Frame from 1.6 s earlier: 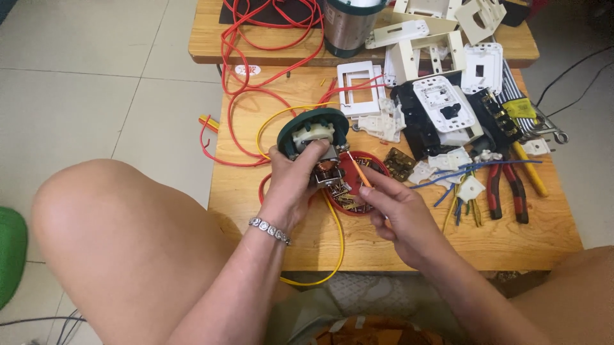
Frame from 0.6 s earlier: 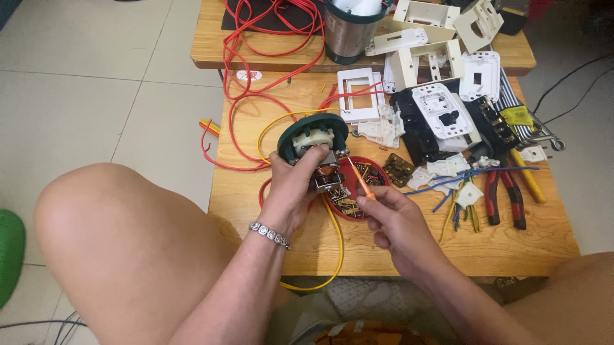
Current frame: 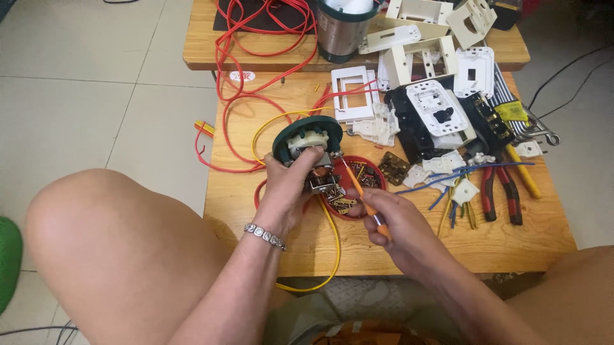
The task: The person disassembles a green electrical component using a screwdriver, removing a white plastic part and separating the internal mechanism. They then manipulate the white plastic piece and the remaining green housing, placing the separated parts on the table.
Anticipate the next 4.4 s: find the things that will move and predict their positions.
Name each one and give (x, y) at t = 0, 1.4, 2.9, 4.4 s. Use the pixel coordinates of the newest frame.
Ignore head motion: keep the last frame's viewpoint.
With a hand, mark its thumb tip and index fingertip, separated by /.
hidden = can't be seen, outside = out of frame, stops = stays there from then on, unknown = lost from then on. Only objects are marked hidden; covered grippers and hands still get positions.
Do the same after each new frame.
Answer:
orange screwdriver: (365, 197) (389, 176) (357, 181) (362, 197)
right hand: (361, 193)/(351, 191) (363, 186)/(367, 185) (364, 183)/(352, 176) (361, 187)/(351, 184)

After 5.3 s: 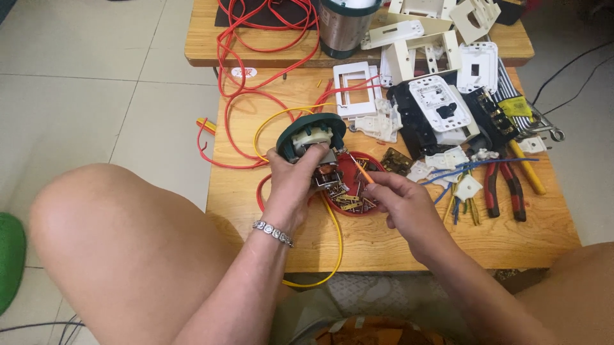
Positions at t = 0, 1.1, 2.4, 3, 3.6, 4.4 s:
orange screwdriver: (367, 177) (377, 174) (382, 132) (371, 132) (369, 127) (367, 121)
round green housing: (310, 129) (304, 120) (337, 125) (332, 120) (330, 120) (326, 119)
electric motor with white plastic cap: (320, 161) (313, 151) (334, 161) (326, 157) stops
left hand: (329, 140)/(296, 145) (318, 125)/(294, 139) (354, 145)/(305, 117) (340, 135)/(301, 125) (332, 137)/(317, 130) (328, 137)/(319, 136)
right hand: (370, 188)/(366, 178) (378, 178)/(372, 173) (363, 143)/(371, 118) (348, 148)/(357, 118) (343, 143)/(352, 124) (344, 138)/(353, 123)

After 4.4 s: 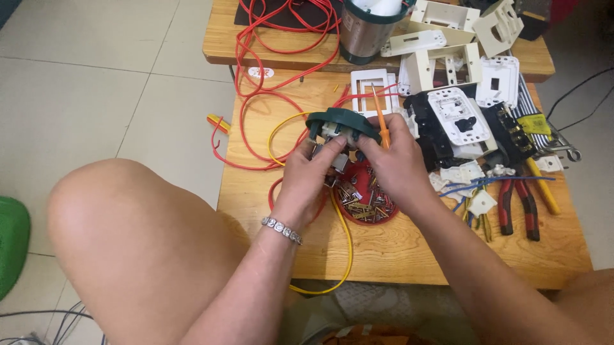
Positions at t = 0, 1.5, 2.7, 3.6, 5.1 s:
orange screwdriver: (383, 126) hidden (365, 179) (370, 172) (391, 180)
electric motor with white plastic cap: (335, 158) (300, 142) (310, 147) (314, 145) (365, 157)
left hand: (343, 139)/(332, 139) (293, 122)/(290, 135) (300, 122)/(303, 135) (305, 120)/(302, 134) (348, 131)/(357, 139)
right hand: (358, 142)/(367, 128) (379, 98)/(380, 115) (358, 194)/(362, 187) (371, 186)/(367, 178) (382, 132)/(381, 143)

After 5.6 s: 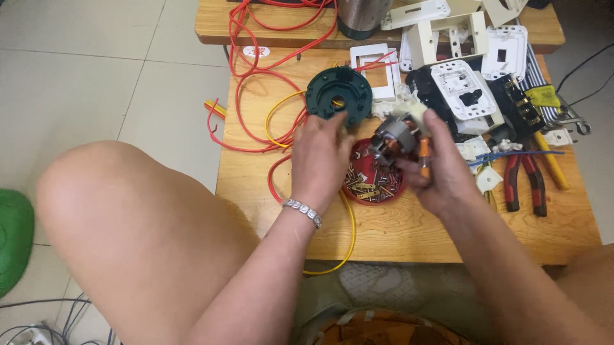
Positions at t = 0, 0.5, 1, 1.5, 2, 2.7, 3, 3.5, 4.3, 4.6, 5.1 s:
orange screwdriver: (424, 153) (436, 147) (432, 148) (411, 153) (410, 131) (394, 108) (419, 109) (383, 118) (393, 173) (381, 176) (379, 175)
electric motor with white plastic cap: (397, 135) (409, 127) (406, 127) (376, 130) (363, 115) (367, 133) (373, 118) (334, 128) (321, 125) (322, 131) (323, 134)
left hand: (351, 138)/(347, 116) (359, 152)/(365, 121) (352, 156)/(356, 155) (400, 142)/(363, 113) (391, 129)/(350, 103) (385, 165)/(373, 102) (354, 106)/(331, 99) (329, 86)/(315, 102) (310, 97)/(306, 112) (314, 99)/(314, 113) (315, 99)/(317, 113)
right hand: (429, 106)/(404, 124) (446, 102)/(422, 119) (442, 103)/(419, 118) (402, 106)/(392, 124) (410, 89)/(395, 107) (386, 120)/(388, 120) (395, 107)/(399, 117) (349, 139)/(366, 102) (394, 184)/(390, 166) (379, 184)/(371, 170) (386, 186)/(378, 173)

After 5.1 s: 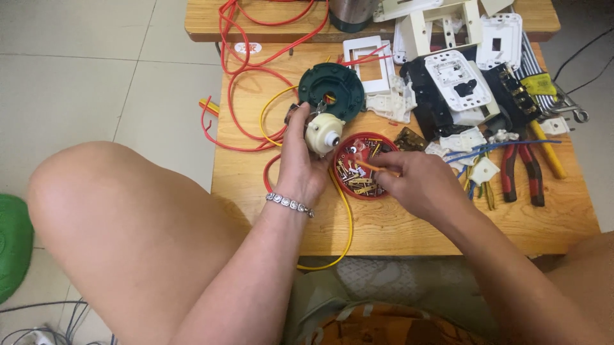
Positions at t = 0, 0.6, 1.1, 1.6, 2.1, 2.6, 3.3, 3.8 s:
orange screwdriver: (374, 168) (370, 171) (366, 163) (368, 171) (378, 175) (384, 163) (382, 174) (384, 176)
right hand: (382, 179)/(374, 166) (381, 183)/(371, 172) (376, 176)/(368, 164) (377, 180)/(369, 171) (393, 188)/(382, 177) (397, 176)/(387, 166) (395, 185)/(386, 176) (399, 187)/(387, 179)

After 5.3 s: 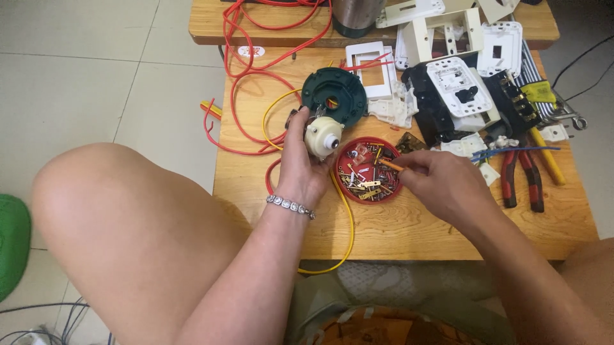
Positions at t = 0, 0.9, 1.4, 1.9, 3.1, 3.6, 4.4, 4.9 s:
orange screwdriver: (393, 166) (379, 146) (382, 154) (379, 158) (377, 159) (386, 161) (380, 163) (384, 166)
left hand: (305, 100)/(312, 114) (316, 98)/(317, 106) (342, 106)/(306, 121) (338, 105)/(293, 125) (344, 114)/(301, 117) (341, 110)/(300, 117) (341, 113)/(299, 120) (346, 117)/(298, 119)
right hand: (406, 178)/(398, 166) (392, 155)/(378, 142) (397, 168)/(385, 156) (393, 166)/(379, 156) (389, 166)/(375, 158) (383, 174)/(382, 150) (380, 178)/(377, 154) (385, 182)/(371, 154)

